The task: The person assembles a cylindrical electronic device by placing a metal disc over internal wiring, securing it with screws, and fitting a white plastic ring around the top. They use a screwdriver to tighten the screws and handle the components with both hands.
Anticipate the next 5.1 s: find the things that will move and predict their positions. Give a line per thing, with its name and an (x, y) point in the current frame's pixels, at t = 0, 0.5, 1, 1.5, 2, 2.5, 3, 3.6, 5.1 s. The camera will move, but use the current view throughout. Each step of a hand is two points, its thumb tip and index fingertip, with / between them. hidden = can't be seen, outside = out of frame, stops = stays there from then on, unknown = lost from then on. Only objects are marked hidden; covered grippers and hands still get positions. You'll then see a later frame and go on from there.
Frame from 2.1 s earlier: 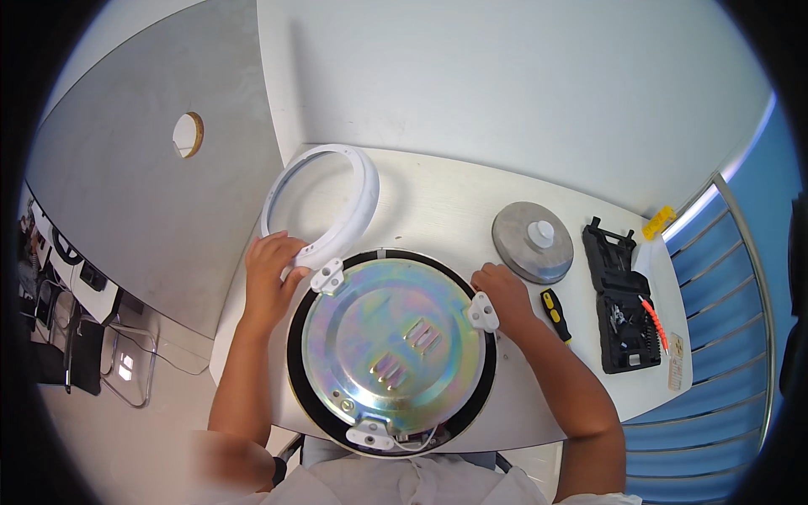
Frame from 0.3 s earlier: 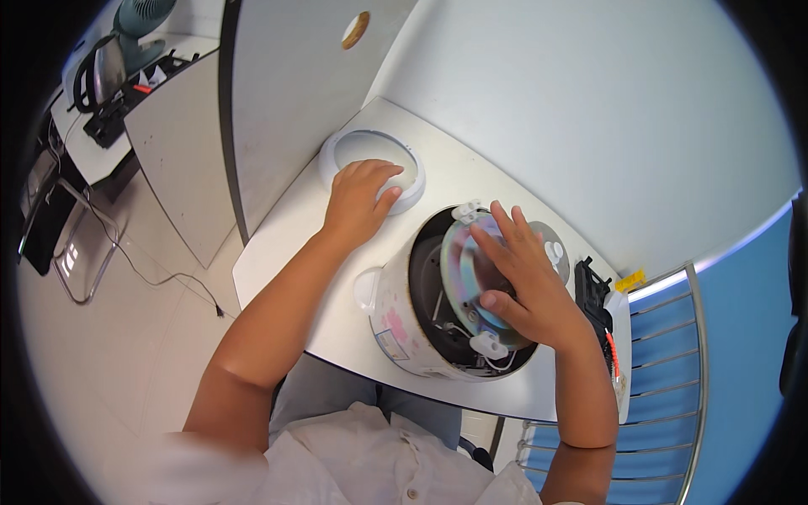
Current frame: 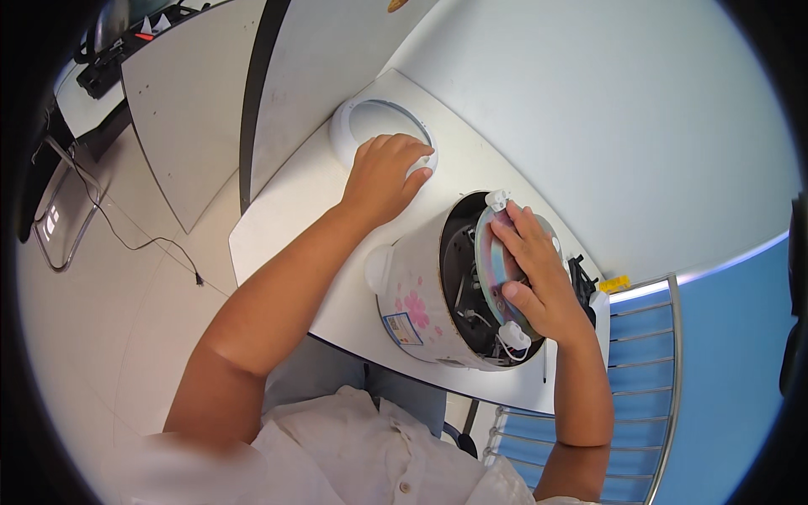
white plastic ring: (383, 139) (383, 139) (383, 139) (382, 139) (380, 139) (385, 141) (385, 141) (385, 141) (534, 91)
right hand: (501, 291)/(496, 227) (499, 290)/(495, 225) (510, 292)/(497, 223) (501, 329)/(489, 243) (488, 323)/(484, 244) (622, 328)/(617, 268) (563, 306)/(565, 273) (547, 316)/(533, 278) (622, 328)/(618, 292)

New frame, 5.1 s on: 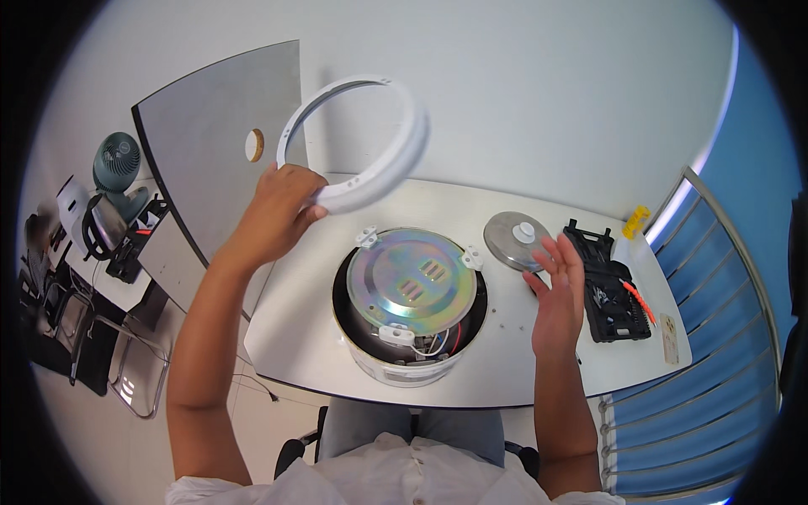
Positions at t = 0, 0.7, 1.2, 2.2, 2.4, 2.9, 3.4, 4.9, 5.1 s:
white plastic ring: (352, 144) (418, 280) (413, 283) (404, 303) (408, 283) (405, 286) (406, 286) stops
left hand: (325, 216)/(321, 193) (399, 365)/(387, 331) (371, 357)/(376, 300) (297, 406)/(267, 294) (322, 365)/(301, 253) (351, 343)/(328, 256) (357, 336)/(335, 251) (377, 315)/(353, 242) (376, 311)/(350, 245)
right hand: (566, 270)/(559, 236) (515, 303)/(516, 246) (506, 317)/(506, 255) (469, 405)/(517, 325) (482, 365)/(522, 279) (478, 345)/(495, 267) (480, 341)/(492, 270) (469, 351)/(493, 282) (457, 354)/(487, 284)

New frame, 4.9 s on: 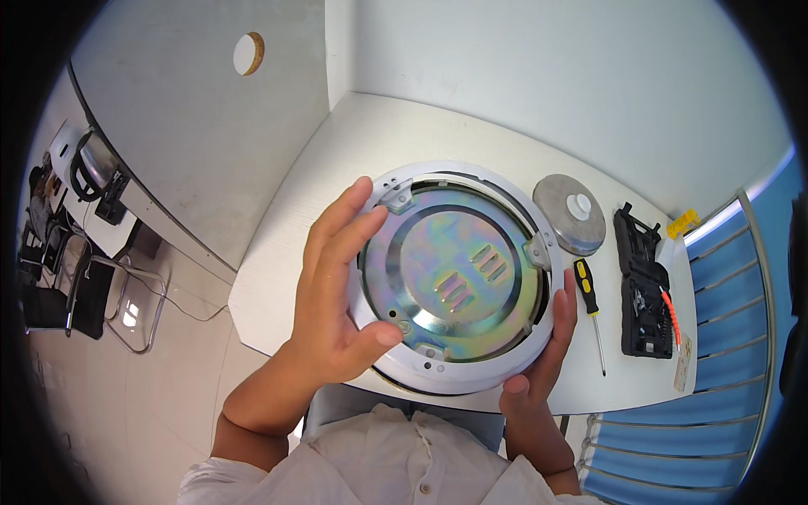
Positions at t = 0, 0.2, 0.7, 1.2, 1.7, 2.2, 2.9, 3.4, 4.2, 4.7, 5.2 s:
left hand: (402, 343)/(374, 207) (400, 336)/(369, 211) (396, 320)/(373, 211) (398, 319)/(383, 218) (404, 331)/(386, 220) (403, 345)/(385, 226) (400, 332)/(388, 238) (329, 318)/(323, 221) (393, 365)/(346, 271) (382, 358)/(355, 256) (383, 362)/(358, 253)
right hand: (514, 388)/(559, 289) (498, 387)/(551, 290) (485, 381)/(538, 289) (493, 380)/(545, 287) unknown

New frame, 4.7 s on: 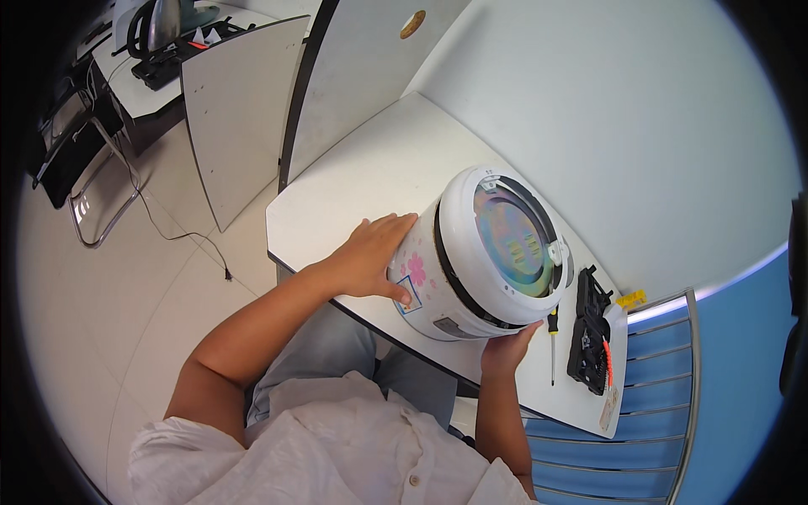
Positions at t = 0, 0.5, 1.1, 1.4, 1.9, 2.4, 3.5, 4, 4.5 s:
white plastic ring: (505, 245) (505, 245) (505, 245) (505, 245) (505, 245) (505, 245) (510, 231) (506, 230) (448, 249)
white floral rice cooker body: (467, 265) (467, 265) (467, 265) (467, 265) (467, 265) (467, 265) (484, 244) (498, 222) (479, 208)
iridescent metal disc: (513, 240) (513, 240) (513, 240) (513, 240) (513, 240) (513, 240) (511, 231) (501, 235) (437, 261)
left hand: (407, 307)/(414, 217) (414, 308)/(422, 214) (414, 304)/(418, 204) (429, 302)/(422, 194) (440, 288)/(424, 196) (417, 252)/(409, 187) (449, 189)/(439, 172) (436, 244)/(424, 163) (395, 258)/(390, 198)
right hand: (543, 319)/(527, 297) (538, 314)/(524, 292) (532, 312)/(522, 292) (526, 308)/(516, 287) (532, 300)/(522, 276) (542, 299)/(524, 270) (558, 268)/(535, 253) (525, 293)/(560, 248) (476, 314)/(536, 265)

